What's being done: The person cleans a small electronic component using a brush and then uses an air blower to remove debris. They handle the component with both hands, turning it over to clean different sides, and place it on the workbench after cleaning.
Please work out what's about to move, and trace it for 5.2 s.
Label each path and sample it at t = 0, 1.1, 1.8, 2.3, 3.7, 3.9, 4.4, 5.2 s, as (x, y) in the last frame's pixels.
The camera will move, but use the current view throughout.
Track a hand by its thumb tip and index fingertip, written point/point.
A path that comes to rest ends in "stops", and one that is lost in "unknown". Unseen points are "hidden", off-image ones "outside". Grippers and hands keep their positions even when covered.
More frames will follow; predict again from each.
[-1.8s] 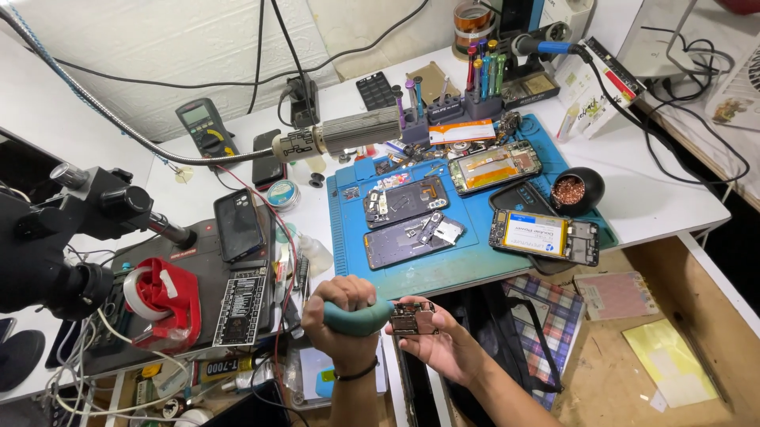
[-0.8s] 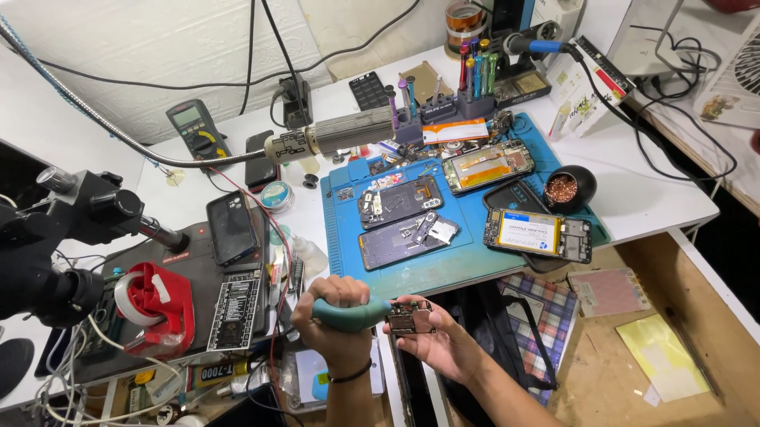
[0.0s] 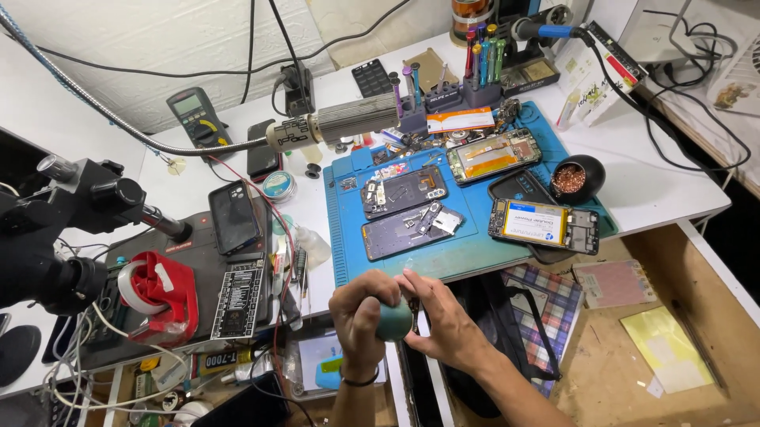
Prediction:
small phone circuit board: (412, 301) (415, 291) (409, 291) (390, 285) (378, 280) (378, 279) (348, 279) (369, 285)
open phone chassis with white-labelled battery: (544, 225) (544, 225) (544, 225) (544, 225) (502, 236) (486, 262) (420, 313) (399, 325)
left hand: (368, 296)/(389, 305) (413, 336)/(375, 291) (422, 315)/(372, 269) (405, 307)/(346, 268) (392, 300)/(337, 264) (392, 298)/(340, 265) (338, 301)/(341, 266) (354, 299)/(357, 281)
right hand: (406, 331)/(406, 271) (432, 293)/(421, 250) (415, 311)/(422, 245) (490, 231)/(499, 175) (506, 265)/(471, 205) (494, 290)/(452, 233) (423, 337)/(376, 347) (410, 360)/(370, 379)

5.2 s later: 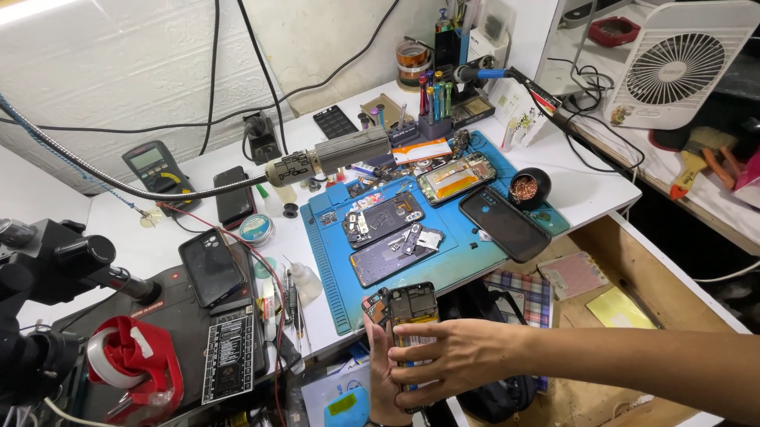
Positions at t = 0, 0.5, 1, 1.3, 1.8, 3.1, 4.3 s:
small phone circuit board: (376, 307) (384, 310) (352, 320) (353, 321) (370, 314) (379, 309) (335, 316)
open phone chassis with white-labelled battery: (416, 338) (421, 340) (431, 341) (431, 338) (432, 339) (427, 338) (427, 344)
left hand: (368, 320)/(360, 308) (376, 326)/(357, 299) (335, 345)/(368, 302) (332, 348)/(352, 295) (393, 329)/(315, 317) (398, 330)/(326, 318) (316, 344)/(358, 309)
right hand: (429, 372)/(400, 396) (424, 381)/(406, 400) (434, 375)/(415, 397) (430, 371)/(416, 391) (450, 366)/(415, 393) (443, 363)/(417, 389) (450, 371)/(416, 395)

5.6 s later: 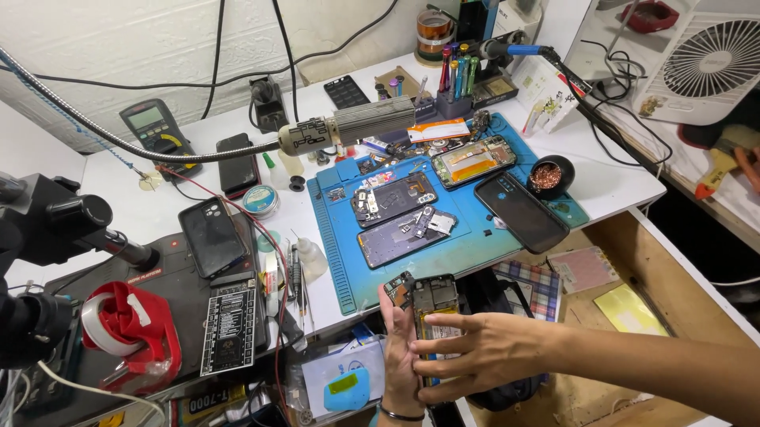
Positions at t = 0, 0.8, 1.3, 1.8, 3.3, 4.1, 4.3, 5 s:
small phone circuit board: (400, 289) (360, 299) hidden hidden (451, 301) (441, 311) (442, 313) (425, 264)
open phone chassis with white-labelled battery: (441, 332) (406, 336) (315, 343) (351, 343) (476, 281) (476, 281) (476, 281) (469, 303)
left hand: (392, 306)/(378, 285) (354, 318)/(398, 297) unknown
right hand: (445, 371)/(424, 392) (423, 376)/(400, 392) (334, 315)/(304, 329) (365, 364)/(333, 337) (472, 296)/(469, 303) (466, 303)/(465, 313) (468, 305)/(465, 314) (461, 315)/(447, 299)

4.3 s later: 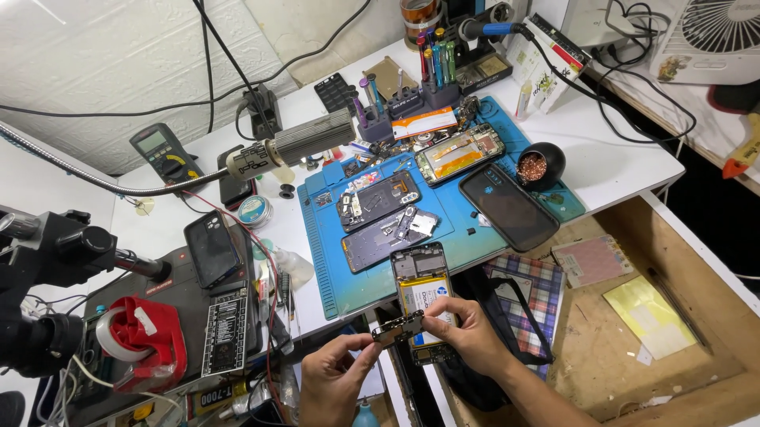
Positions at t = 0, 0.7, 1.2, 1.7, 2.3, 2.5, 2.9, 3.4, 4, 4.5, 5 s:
small phone circuit board: (398, 329) (370, 282) (397, 282) (400, 285) (400, 286) (399, 286) (397, 285) (396, 286) (395, 286) (398, 284) (400, 283)
open phone chassis with white-labelled battery: (425, 299) (419, 321) stops
left hand: (378, 347)/(380, 340) (353, 301)/(359, 301) (376, 297)/(382, 301) (378, 300)/(384, 304) (380, 301)/(385, 301) (381, 302)/(385, 304) (378, 302)/(379, 298) (379, 304)/(381, 303) (380, 305)/(378, 305) (380, 301)/(381, 299) (383, 299)/(379, 298)
right hand: (426, 320)/(425, 328) (416, 331)/(404, 314) (416, 335)/(405, 299) (414, 337)/(405, 341) (415, 338)/(407, 345) (414, 339)/(407, 343) (417, 337)/(420, 326) (416, 339)/(425, 272) stops

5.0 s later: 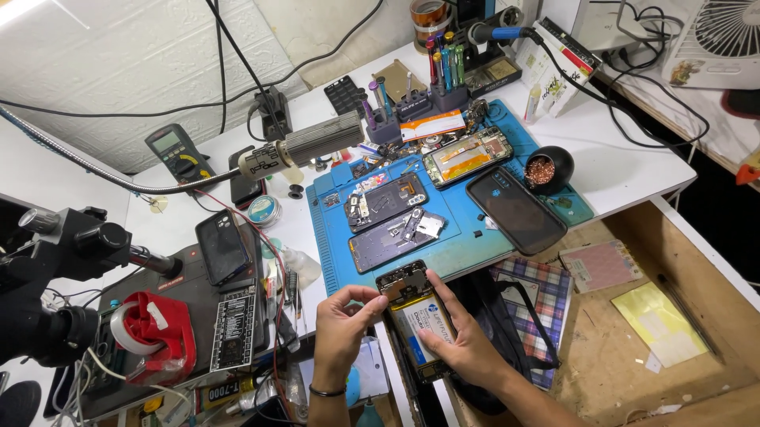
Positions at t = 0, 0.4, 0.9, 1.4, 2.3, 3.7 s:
small phone circuit board: (404, 283) (404, 283) (405, 281) (404, 286) (419, 310) (407, 309)
open phone chassis with white-labelled battery: (422, 323) (421, 322) (421, 322) (420, 324) (432, 353) (422, 349)
left hand: (387, 299)/(382, 298) (380, 293)/(380, 282) (386, 291)/(383, 285) (382, 295)/(379, 289) (398, 318)/(396, 310) (386, 316)/(384, 308)
right hand: (419, 334)/(430, 271) (420, 334)/(430, 271) (421, 334)/(435, 269) (420, 336)/(435, 268) (446, 304)/(449, 330) (440, 315)/(429, 306)

